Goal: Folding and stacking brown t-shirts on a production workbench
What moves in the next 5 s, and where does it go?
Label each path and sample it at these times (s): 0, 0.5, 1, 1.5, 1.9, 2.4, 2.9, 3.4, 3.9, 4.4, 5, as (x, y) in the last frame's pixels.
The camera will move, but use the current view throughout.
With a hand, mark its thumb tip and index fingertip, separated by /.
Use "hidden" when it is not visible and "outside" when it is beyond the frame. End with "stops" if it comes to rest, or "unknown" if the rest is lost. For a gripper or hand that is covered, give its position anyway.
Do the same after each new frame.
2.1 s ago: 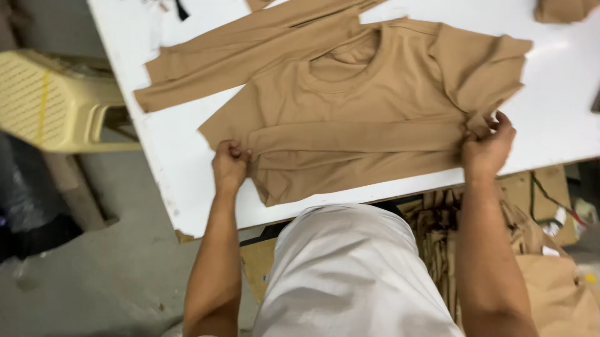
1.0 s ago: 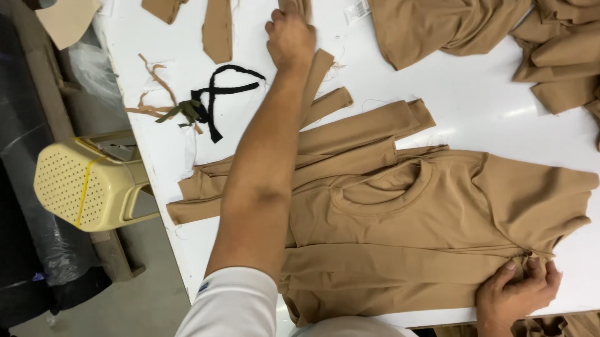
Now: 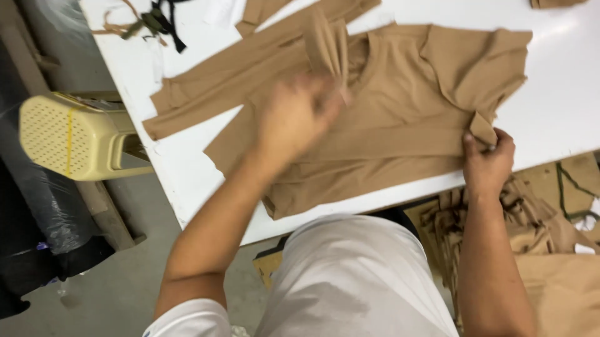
brown t-shirt: (375, 117) (373, 117) (376, 124) (354, 135) stops
long brown fabric strip: (375, 143) (378, 144) (382, 146) (364, 164) stops
short brown fabric cuff band: (336, 51) (362, 127) (362, 129) (362, 129) (364, 132) (369, 138) (368, 142) (366, 141) (363, 144) (385, 159) (376, 150)
short brown fabric cuff band: (328, 49) (353, 126) (348, 138) (348, 138) (349, 139) (344, 144) (311, 142) (305, 147) (299, 159) stops
short brown fabric cuff band: (322, 45) (349, 123) (333, 130) (308, 140) (303, 148) (303, 148) (303, 148) (285, 133) (279, 140) stops
left hand: (346, 97)/(329, 87) (352, 157)/(338, 151) (314, 148)/(312, 145) (280, 152)/(272, 148) (335, 165)/(332, 159) (339, 183)/(340, 169) (284, 150)/(285, 146) (262, 150)/(256, 143) (330, 163)/(342, 138) (344, 145)/(352, 156) (343, 152)/(343, 160)
right hand: (470, 136)/(493, 129) (468, 140)/(480, 144) (474, 144)/(491, 141) (365, 166)/(370, 151) (369, 166)/(372, 164) (370, 168)/(373, 157) (362, 180)/(374, 163) (367, 176)/(372, 170) (373, 173)/(367, 171) (422, 139)/(420, 142) (414, 135)/(415, 136)

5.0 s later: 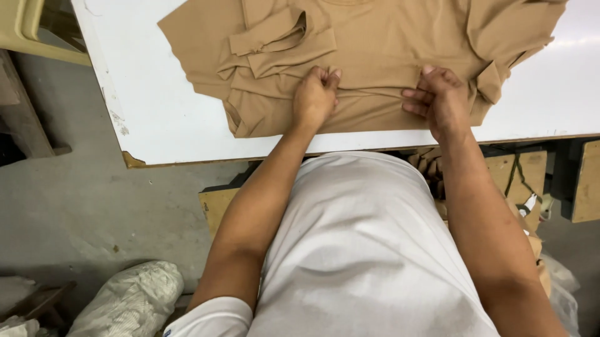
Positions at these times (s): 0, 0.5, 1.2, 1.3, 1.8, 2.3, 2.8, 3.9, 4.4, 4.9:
short brown fabric cuff band: (292, 54) (292, 54) (291, 45) (317, 42) (381, 53) (375, 50) stops
short brown fabric cuff band: (267, 32) (267, 32) (267, 32) (267, 32) (267, 32) (260, 36) (263, 23) (430, 106) (330, 111) (374, 143)
left hand: (339, 71)/(335, 83) (336, 68)/(327, 80) (248, 64)/(242, 71) (262, 59)/(256, 62) (339, 44)/(331, 43) (293, 27)/(292, 26) (229, 24)/(229, 21) (354, 125)/(368, 108) (304, 59)/(319, 34) (290, 81)/(328, 57)
right hand: (425, 68)/(424, 72) (414, 78)/(419, 79) (339, 25)/(341, 24) (371, 25)/(376, 19) (423, 57)/(435, 55) (418, 35)/(437, 18) (297, 29)/(296, 23) (548, 124)/(538, 85) (381, 116)/(351, 118) (475, 165)/(448, 177)

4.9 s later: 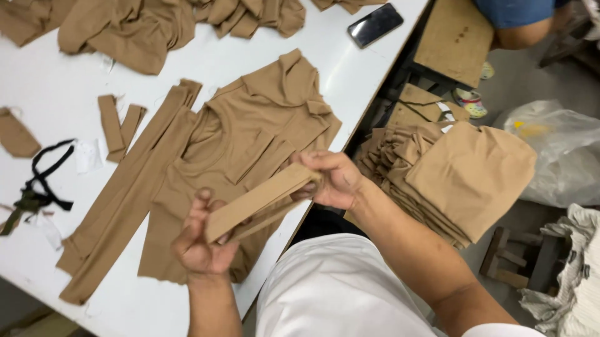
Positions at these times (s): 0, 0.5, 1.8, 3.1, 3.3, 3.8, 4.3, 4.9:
brown t-shirt: (244, 164) (244, 164) (244, 164) (244, 164) (244, 164) (244, 164) (251, 156) (226, 185)
long brown fabric strip: (277, 168) (277, 168) (277, 168) (277, 168) (277, 168) (277, 168) (277, 168) (252, 196)
short brown fabric cuff band: (274, 161) (274, 161) (275, 175) (112, 136) (89, 131) stops
short brown fabric cuff band: (262, 201) (253, 146) (240, 153) (240, 153) (240, 153) (240, 153) (240, 153) hidden
left hand: (197, 224)/(206, 196) (220, 170)/(209, 159) (251, 188)/(248, 195) (36, 142)/(26, 143) (74, 158)/(64, 155) unknown
right hand: (302, 159)/(302, 175) (281, 122)/(287, 117) (271, 142)/(269, 134) (311, 142)/(318, 131) (303, 138)/(314, 127) (322, 134)/(339, 120) (326, 121)/(335, 118) (284, 181)/(273, 178)

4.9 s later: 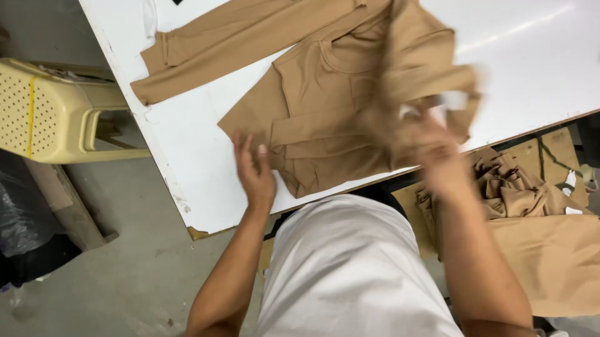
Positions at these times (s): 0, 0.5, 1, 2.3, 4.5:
brown t-shirt: (352, 108) (310, 127) (513, 201) hidden hidden
brown t-shirt: hidden hidden hidden outside (324, 94)
left hand: (263, 148)/(253, 134) (298, 167)/(252, 151) (480, 205)/(456, 140) (348, 78)/(345, 67) outside
right hand: (410, 150)/(405, 140) (350, 148)/(377, 122) (534, 278)/(537, 247) outside (369, 238)/(370, 235)

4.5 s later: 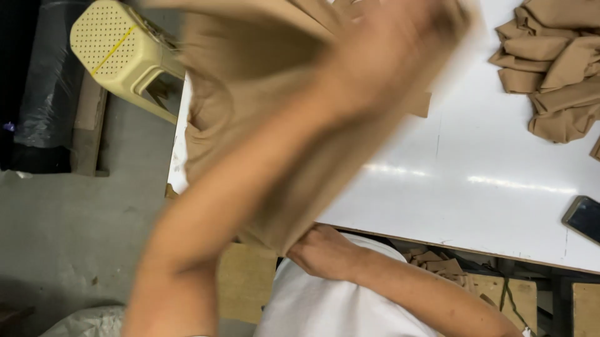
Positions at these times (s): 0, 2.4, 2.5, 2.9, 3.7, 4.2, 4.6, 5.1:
brown t-shirt: (291, 112) (317, 121) (330, 141) (327, 165) (333, 169) (329, 160) stops
long brown fabric strip: (287, 80) (287, 80) (287, 80) (287, 80) (287, 80) (287, 80) (309, 85) (301, 78)
left hand: (447, 35)/(462, 26) (96, 120)/(79, 103) (154, 164)/(146, 147) (231, 162)/(222, 150) (239, 166)/(231, 148) (246, 105)/(245, 99) (203, 77)/(210, 69) (199, 78)/(190, 73)

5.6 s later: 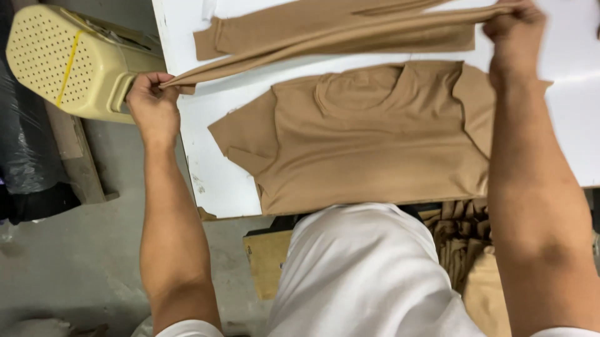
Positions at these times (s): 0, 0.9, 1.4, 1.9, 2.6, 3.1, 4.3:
long brown fabric strip: (337, 39) (385, 179) (376, 191) (376, 191) (376, 191) (366, 195) (409, 191)
left hand: (170, 88)/(170, 79) (265, 172)/(252, 167) (275, 139)/(269, 123) (304, 119)/(310, 107) (266, 162)/(258, 146) (255, 173)/(252, 172) (264, 172)/(255, 164)
right hand: (483, 30)/(494, 16) (474, 178)/(510, 166) (448, 164)/(464, 146) (398, 174)/(408, 158) (418, 141)/(432, 112) (386, 191)/(388, 173) (504, 169)/(506, 173)

